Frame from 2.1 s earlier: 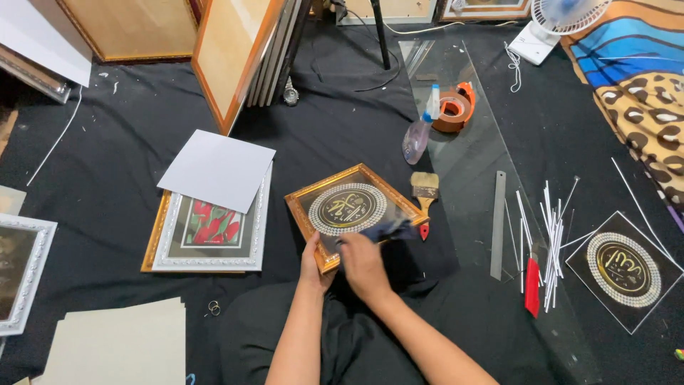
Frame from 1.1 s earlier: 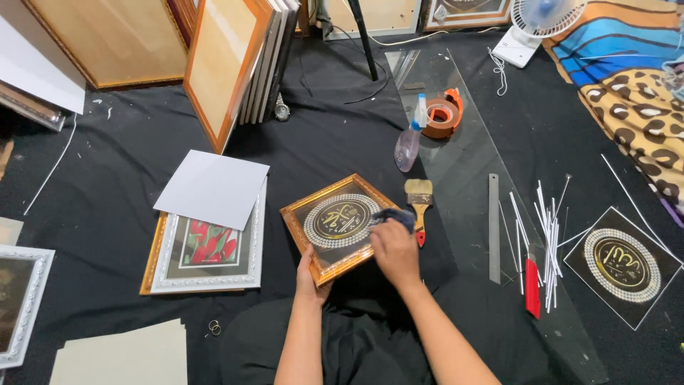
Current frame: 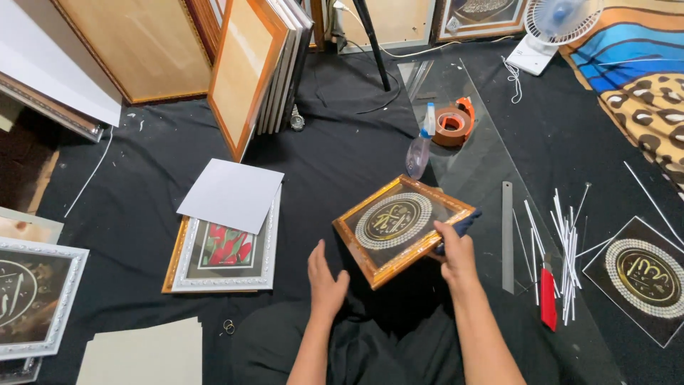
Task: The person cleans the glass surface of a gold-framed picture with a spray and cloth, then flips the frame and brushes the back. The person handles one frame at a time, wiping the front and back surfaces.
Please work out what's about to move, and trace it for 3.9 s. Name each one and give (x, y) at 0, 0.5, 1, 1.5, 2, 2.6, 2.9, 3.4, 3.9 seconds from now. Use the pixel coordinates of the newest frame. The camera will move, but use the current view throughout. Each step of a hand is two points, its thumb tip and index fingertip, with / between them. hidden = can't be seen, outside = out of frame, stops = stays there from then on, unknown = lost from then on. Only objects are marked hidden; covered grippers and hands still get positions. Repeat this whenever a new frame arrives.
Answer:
gold-framed calligraphy picture: (398, 225) (413, 240) (369, 212) (357, 230) (357, 232) (357, 234) (355, 232) stops
dark blue cloth: (462, 226) (465, 202) (454, 205) (376, 219) (371, 211) (318, 225) (422, 204) (436, 239) (436, 239)
paintbrush with red-tipped wooden handle: (427, 201) (427, 201) (427, 201) (427, 201) (427, 201) (427, 201) (427, 201) (425, 202) (405, 216)
left hand: (344, 275)/(322, 241) (426, 297)/(426, 257) (336, 238)/(327, 216) (318, 245)/(316, 232) (311, 238)/(312, 238) (306, 240)/(311, 243) (304, 240)/(308, 243) (298, 241)/(299, 245) (302, 242)/(301, 240)
right hand: (434, 218)/(440, 228) (449, 223)/(449, 238) (449, 212)/(449, 223) (397, 221)/(412, 215) (368, 245)/(367, 227) (332, 261)/(322, 250) (438, 228)/(439, 227) (428, 238)/(441, 232) (422, 212)/(428, 206)

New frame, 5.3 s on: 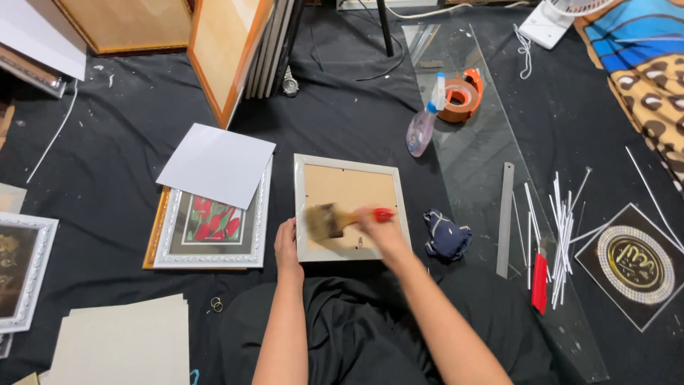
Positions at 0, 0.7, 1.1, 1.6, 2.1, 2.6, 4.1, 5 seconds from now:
paintbrush with red-tipped wooden handle: (344, 219) (331, 203) (382, 183) (403, 166) (377, 173) (408, 177) (320, 209) (320, 138)
left hand: (290, 220)/(301, 219) (291, 220)/(297, 226) (294, 217)/(298, 223) (303, 216)/(301, 220) (309, 221)/(303, 223) (308, 224)/(300, 224) (273, 217)/(302, 218) (297, 213)/(302, 222)
right hand: (354, 203)/(354, 212) (340, 195)/(342, 192) (391, 179)/(395, 176) (404, 159)/(409, 160) (385, 166)/(390, 168) (412, 171)/(415, 173) (326, 199)/(329, 195) (328, 141)/(329, 134)

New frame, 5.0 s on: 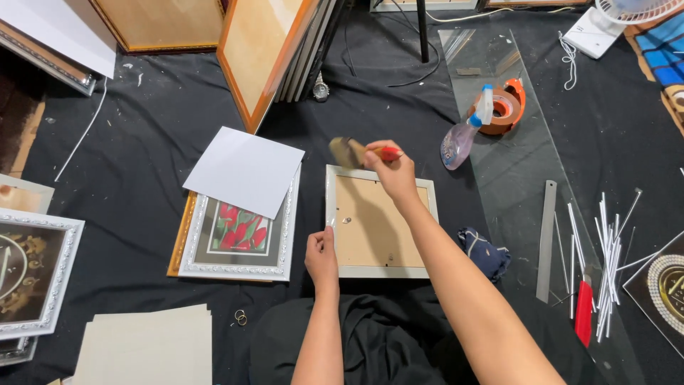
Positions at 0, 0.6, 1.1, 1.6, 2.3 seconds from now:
paintbrush with red-tipped wooden handle: (362, 154) (447, 180) (415, 195) (420, 235) (472, 224)
right hand: (366, 154)/(368, 147) (443, 183)/(446, 180) (429, 191)/(429, 198) (433, 225)/(431, 226) (477, 223)/(476, 218)

